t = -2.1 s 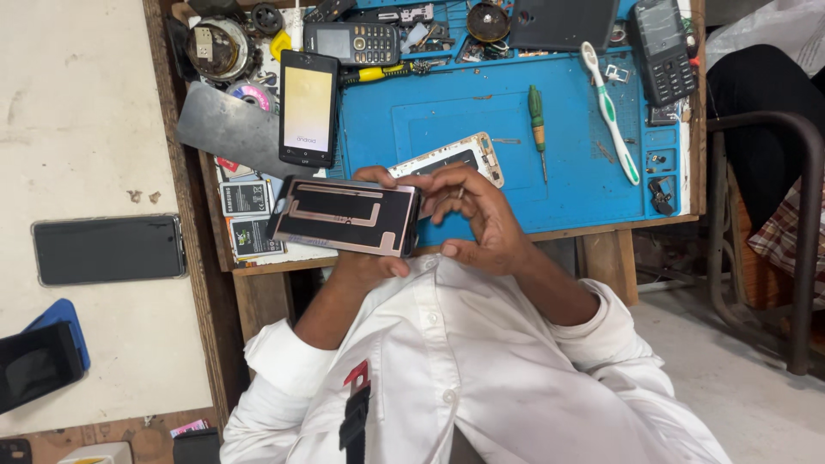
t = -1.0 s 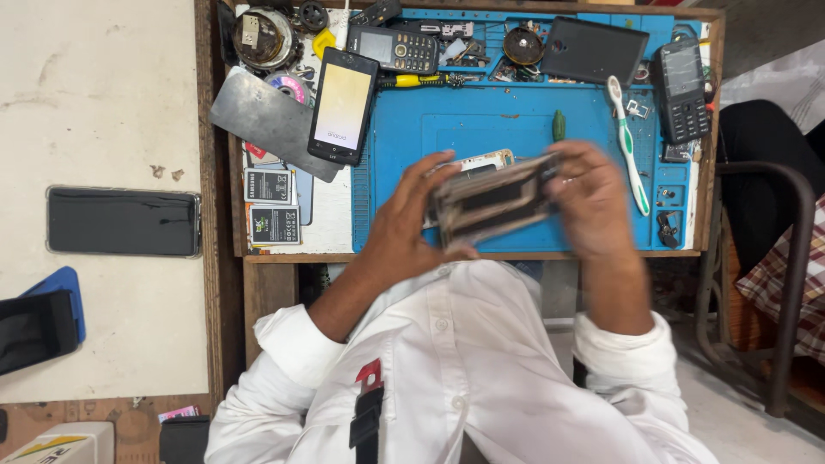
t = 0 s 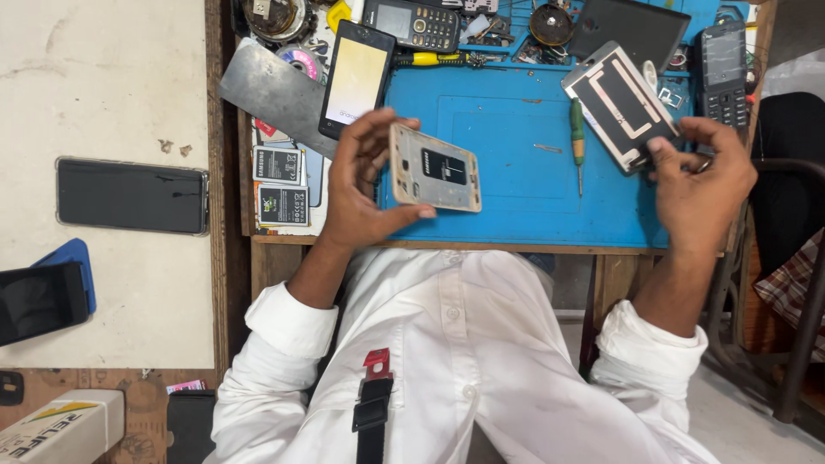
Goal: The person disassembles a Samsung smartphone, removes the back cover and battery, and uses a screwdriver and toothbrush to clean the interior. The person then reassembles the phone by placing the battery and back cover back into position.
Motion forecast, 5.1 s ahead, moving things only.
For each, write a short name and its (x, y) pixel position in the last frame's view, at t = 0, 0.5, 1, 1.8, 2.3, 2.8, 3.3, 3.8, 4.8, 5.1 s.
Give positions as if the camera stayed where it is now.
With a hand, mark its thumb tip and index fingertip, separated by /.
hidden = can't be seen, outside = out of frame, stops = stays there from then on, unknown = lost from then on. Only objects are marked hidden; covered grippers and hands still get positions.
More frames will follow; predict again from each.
phone display panel with copper-patterned back: (621, 107) (602, 118) (579, 142) stops
gold Samsung phone body: (436, 169) (402, 175) (406, 186) (406, 188) (408, 191) (417, 184) (426, 188) (420, 191) (422, 196) (425, 187)
small thin metal blade: (548, 148) (548, 148) (548, 148) hidden hidden (511, 166) (476, 140) (419, 140) hidden hidden
left hand: (431, 208)/(386, 113) (359, 156)/(398, 113) (348, 135)/(422, 122) (361, 149)/(421, 118) (363, 153)/(425, 119) (382, 136)/(436, 119) (395, 144)/(444, 125) (405, 142)/(447, 152) (406, 142)/(450, 153) (397, 146)/(446, 125)
right hand: (654, 141)/(680, 129) (598, 162)/(614, 150) (552, 169)/(552, 162) (545, 176)/(546, 170) (543, 172)/(545, 175) (516, 167)/(517, 165) (481, 152)/(481, 146) (424, 147)/(430, 139) (427, 155)/(433, 152) (402, 200)/(408, 204)

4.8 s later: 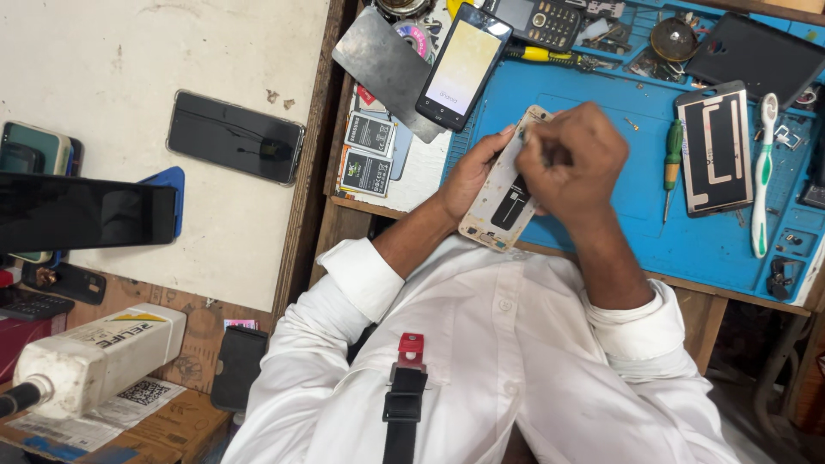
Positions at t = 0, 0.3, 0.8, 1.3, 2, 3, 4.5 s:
gold Samsung phone body: (509, 182) (514, 173) (506, 175) (506, 182) (506, 187) (518, 163) (518, 166)
small thin metal blade: hidden hidden hidden hidden (529, 127) (613, 158) (493, 152)
left hand: (507, 124)/(550, 144) (499, 125)/(552, 115) (492, 121)/(546, 110) (499, 127)/(542, 145) (499, 132)/(544, 143) (472, 109)/(537, 95) (484, 122)/(540, 105)
right hand: (528, 140)/(536, 136) (493, 179)/(500, 183) (480, 183)/(486, 184) (532, 121)/(541, 121) (527, 134)/(536, 129) (614, 169)/(617, 164) (504, 157)/(502, 145)

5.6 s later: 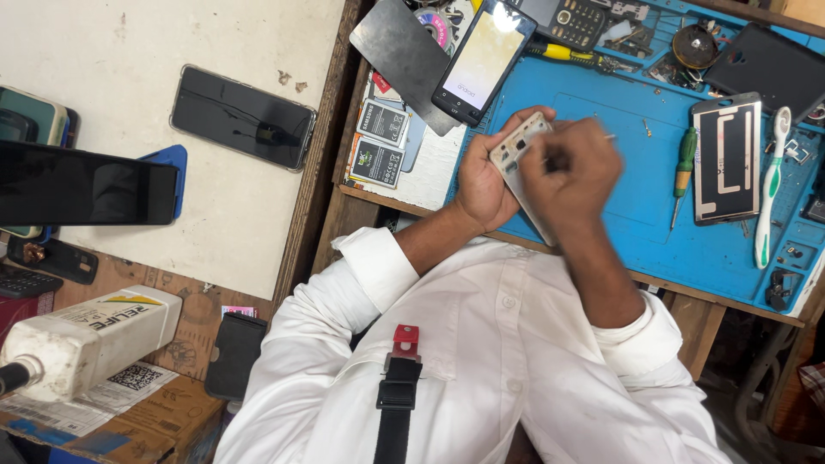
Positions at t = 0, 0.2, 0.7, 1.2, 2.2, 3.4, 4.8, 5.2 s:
gold Samsung phone body: (528, 174) (529, 179) (529, 156) (537, 183) (580, 212) (576, 180) (578, 183) (570, 167)
small thin metal blade: hidden hidden (546, 161) hidden hidden hidden (662, 157) (663, 166)
left hand: (502, 131)/(548, 116) (501, 131)/(542, 116) (503, 131)/(549, 120) (503, 135)/(548, 119) (521, 128)/(592, 149) (548, 145)/(593, 155) (553, 153)/(598, 144) (537, 133)/(600, 137)
right hand: (535, 138)/(545, 141) (534, 140)/(544, 142) (520, 159)/(529, 158) (552, 131)/(563, 137) (659, 164)/(664, 170) (625, 150)/(632, 140) (665, 150)/(677, 154) (664, 166)/(673, 168)

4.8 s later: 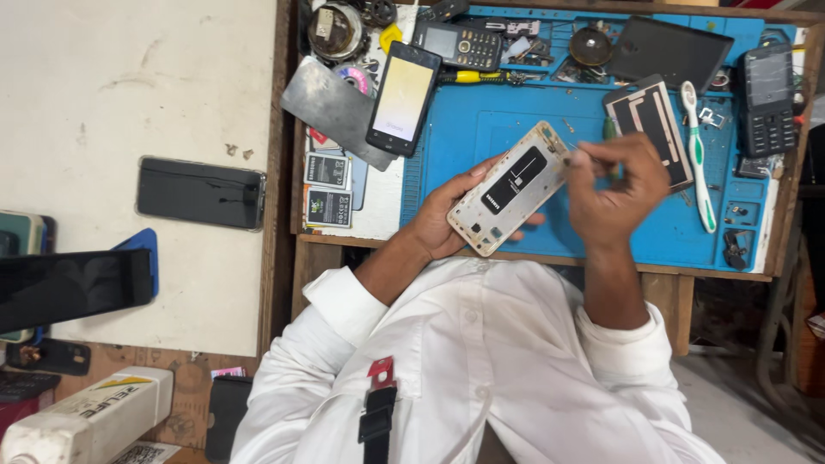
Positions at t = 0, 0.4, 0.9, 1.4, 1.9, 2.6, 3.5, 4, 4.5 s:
gold Samsung phone body: (508, 188) (496, 176) (496, 180) (494, 181) (498, 192) (483, 186) (464, 166) stops
small thin metal blade: (571, 152) (579, 159) (567, 163) (554, 160) hidden hidden hidden hidden hidden
left hand: (477, 167)/(520, 150) (458, 152)/(517, 144) (460, 156)/(517, 147) (476, 169)/(509, 144) (490, 179)/(511, 160) (415, 149)/(496, 147) (414, 149)/(489, 141) (423, 151)/(490, 141) (420, 151)/(489, 140)
right hand: (572, 145)/(583, 147) (580, 159)/(588, 159) (573, 163)/(580, 168) (557, 164)/(562, 162) (547, 169)/(553, 161) (500, 175)/(505, 168) (439, 187)/(446, 185) (444, 185)/(454, 184) (446, 182)/(459, 182)

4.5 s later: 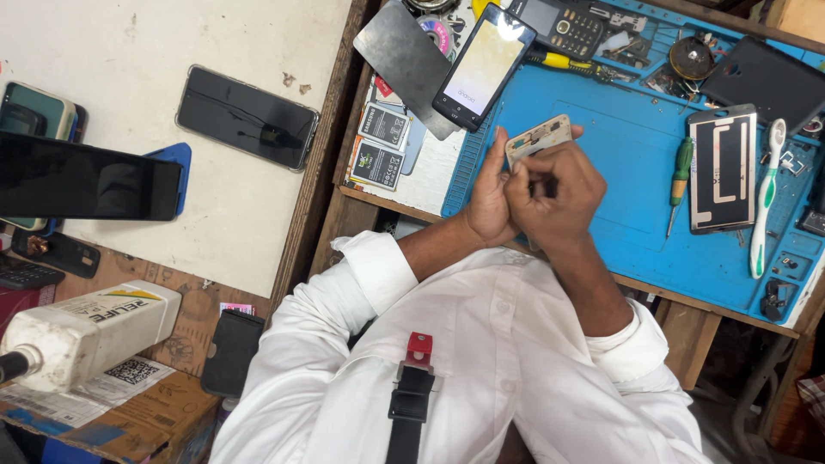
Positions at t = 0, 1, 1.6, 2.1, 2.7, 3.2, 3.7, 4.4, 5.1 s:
gold Samsung phone body: (540, 147) (539, 147) (534, 171) (534, 174) (532, 174) (531, 158) stops
right hand: (517, 163)/(531, 166) (517, 162)/(533, 162) (531, 152)/(539, 146) (553, 152)/(551, 141) (533, 159)/(538, 155) (525, 169)/(529, 158) (514, 178)/(518, 169) (530, 171)/(536, 164) (531, 165)/(540, 157)

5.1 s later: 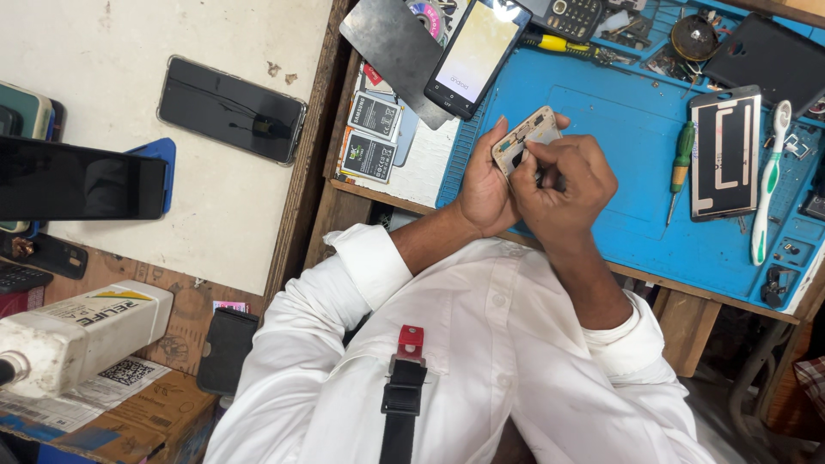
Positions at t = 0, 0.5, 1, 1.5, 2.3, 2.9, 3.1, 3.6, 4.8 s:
gold Samsung phone body: (527, 147) (529, 148) (529, 145) (529, 143) (556, 162) (562, 177) (559, 157) (561, 148) (578, 172)
left hand: (500, 116)/(564, 123) (501, 117)/(566, 127) (500, 114)/(563, 129) (503, 122)/(563, 134) (568, 169)/(562, 114) (551, 223)/(576, 115) (557, 205)/(563, 102) (564, 194)/(560, 97) (567, 220)/(576, 100)
right hand: (526, 154)/(535, 145) (526, 158)/(533, 153) (508, 173)/(510, 163) (509, 176)/(513, 165) (650, 200)/(670, 192) (773, 238)/(785, 228) (765, 241)/(779, 237) (774, 258)/(785, 255) (624, 176)/(623, 173)

